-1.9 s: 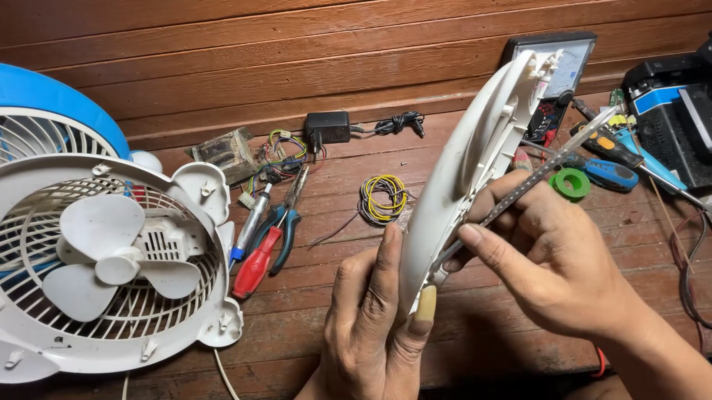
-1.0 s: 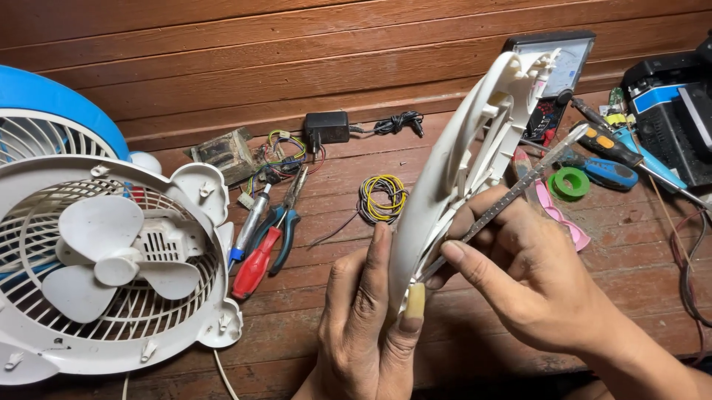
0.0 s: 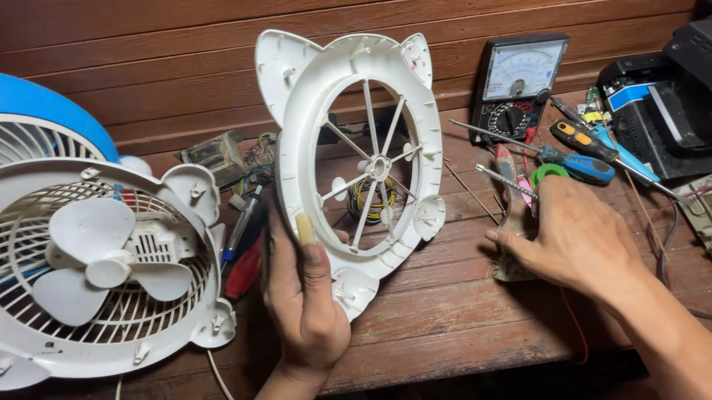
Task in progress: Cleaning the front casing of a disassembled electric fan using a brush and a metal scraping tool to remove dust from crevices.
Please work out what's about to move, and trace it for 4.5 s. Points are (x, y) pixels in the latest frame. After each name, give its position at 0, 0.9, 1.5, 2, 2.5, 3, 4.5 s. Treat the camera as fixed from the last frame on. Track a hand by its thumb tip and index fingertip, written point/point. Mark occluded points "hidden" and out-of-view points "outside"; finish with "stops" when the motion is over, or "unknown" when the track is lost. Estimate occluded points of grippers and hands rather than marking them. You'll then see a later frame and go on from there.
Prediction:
white fan front casing with ears: (365, 169) (401, 172) (400, 172) (404, 178) (396, 181) (384, 184) (370, 202)
long metal scraping tool: (514, 186) (561, 252) (595, 305) (596, 222) (600, 233) (615, 188) (537, 142)
wooden paintbrush with red handle tip: (514, 213) (529, 195) (514, 224) (555, 191) (526, 184) (559, 149) (533, 188)
left hand: (309, 249)/(275, 195) (364, 278)/(329, 206) (359, 280)/(325, 207) (360, 283)/(328, 209) (351, 269)/(328, 203) (327, 254)/(298, 195) (271, 215)/(281, 187)
right hand: (491, 236)/(547, 212) (450, 232)/(517, 240) (435, 265)/(524, 300) (533, 219)/(611, 228) (476, 217)/(548, 241) (523, 169)/(598, 182) (509, 194)/(554, 193)

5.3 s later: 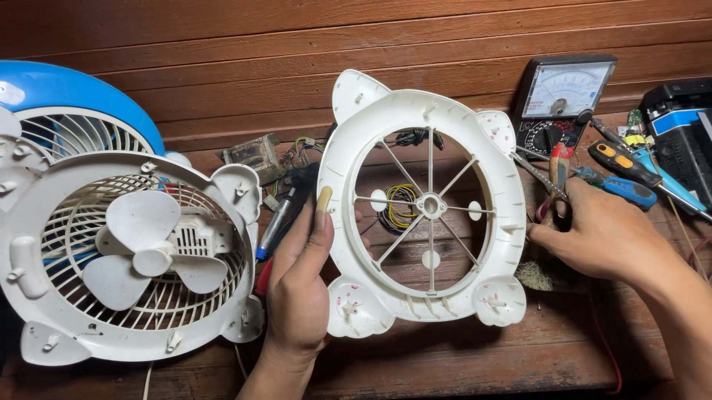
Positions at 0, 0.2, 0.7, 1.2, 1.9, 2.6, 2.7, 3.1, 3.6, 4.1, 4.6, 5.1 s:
white fan front casing with ears: (426, 206) (419, 208) (416, 216) (455, 229) (454, 210) (447, 211) (449, 213) (455, 200) (440, 200) (460, 197) (479, 198) (477, 197)
long metal scraping tool: (545, 181) (542, 178) (553, 169) (559, 165) (538, 183) (615, 193) (618, 189) (593, 211) (592, 208) (597, 215) (604, 219) (589, 190)
wooden paintbrush with red handle tip: (554, 217) (552, 217) (535, 206) stops
left hand: (322, 213)/(330, 175) (324, 214)/(328, 175) (348, 225)/(350, 167) (380, 272)/(387, 191) (405, 269)/(412, 214) (409, 251)/(385, 205) (410, 251)/(399, 227) (395, 240)/(410, 256) (386, 246)/(381, 228) (419, 259)/(414, 243) (432, 273)/(423, 268) (436, 274)/(421, 269)
right hand: (534, 230)/(559, 218) (531, 228)/(560, 213) (525, 202)/(574, 200) (515, 179)/(542, 156) (506, 178)/(531, 159) (609, 194)/(553, 205) (605, 197)/(556, 210) (535, 226)/(546, 212) (526, 225)/(537, 209) (517, 227)/(498, 235) (519, 224)/(518, 224) (506, 213)/(521, 208)

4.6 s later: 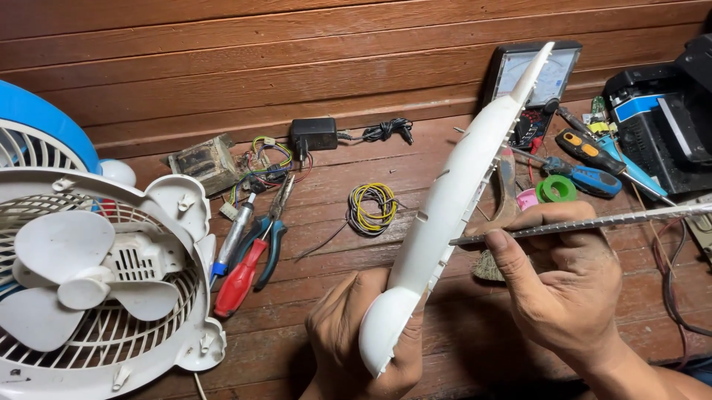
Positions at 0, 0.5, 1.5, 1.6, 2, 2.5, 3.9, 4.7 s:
long metal scraping tool: (584, 224) (567, 193) (544, 202) (554, 199) (559, 197) (528, 212) (533, 205) (524, 214)
right hand: (497, 231)/(496, 231) (482, 220)/(498, 213) (467, 225)/(483, 226) (474, 220)/(491, 223) (477, 216)/(494, 216) (460, 241)/(477, 240) (462, 234)/(481, 235) (457, 244)/(473, 241)

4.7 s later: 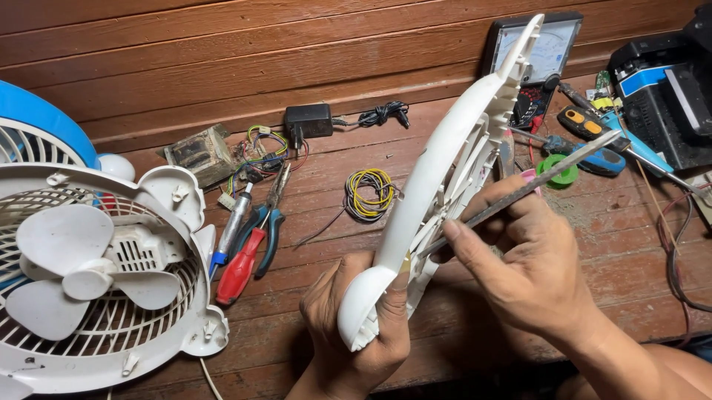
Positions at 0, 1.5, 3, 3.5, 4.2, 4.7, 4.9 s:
white fan front casing with ears: (443, 191) (436, 193) (436, 192) (441, 195) (432, 197) (403, 200) (400, 201)
long metal scraping tool: (520, 193) (502, 205) (497, 217) (565, 193) (539, 194) (479, 205) (473, 204)
left hand: (398, 275)/(386, 272) (394, 275)/(383, 275) (392, 276)/(386, 275) (398, 282)/(381, 287) (391, 274)/(385, 273) (334, 244)/(322, 212) (331, 242)/(322, 214)
right hand: (451, 227)/(468, 223) (440, 238)/(454, 230) (436, 258)/(443, 251) (473, 209)/(486, 215) (458, 216)/(476, 218) (425, 226)/(436, 217) (423, 223)/(431, 212)

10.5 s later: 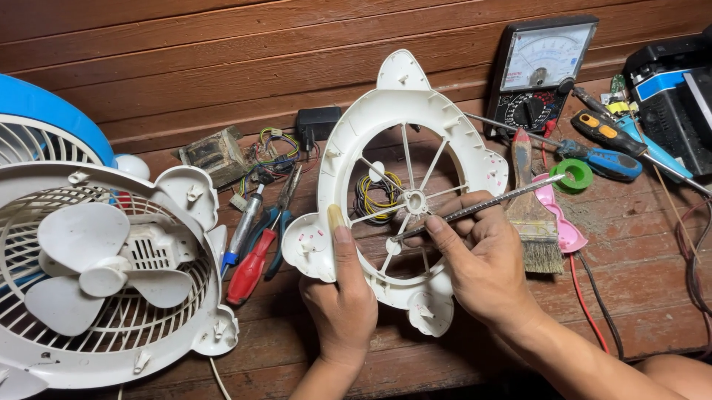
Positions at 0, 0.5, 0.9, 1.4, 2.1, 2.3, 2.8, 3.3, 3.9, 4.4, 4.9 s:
white fan front casing with ears: (409, 199) (408, 201) (407, 201) (408, 201) (409, 201) (408, 200) (407, 199) (422, 189) (438, 194) (434, 192) (427, 191)
long metal scraping tool: (478, 207) (479, 214) (474, 214) (481, 217) (482, 216) (479, 219) (477, 212) (542, 197) (561, 196) (535, 200) (545, 189)
left hand: (343, 236)/(336, 212) (343, 238)/(336, 215) (341, 239)/(332, 215) (340, 236)/(333, 213) (341, 236)/(344, 218) (342, 239)/(332, 214) (339, 235)/(337, 211) (365, 258)/(358, 255) (389, 276)/(383, 283) (385, 276)/(379, 286) (379, 270)/(374, 287)
right hand: (430, 220)/(438, 213) (429, 222)/(435, 220) (426, 226)/(434, 222) (428, 224)/(437, 221) (430, 222)/(438, 221) (426, 225)/(435, 223) (425, 225)/(427, 222) (474, 216)/(482, 208) (476, 210)/(490, 213) (466, 220)/(469, 217) (478, 206)/(482, 204)

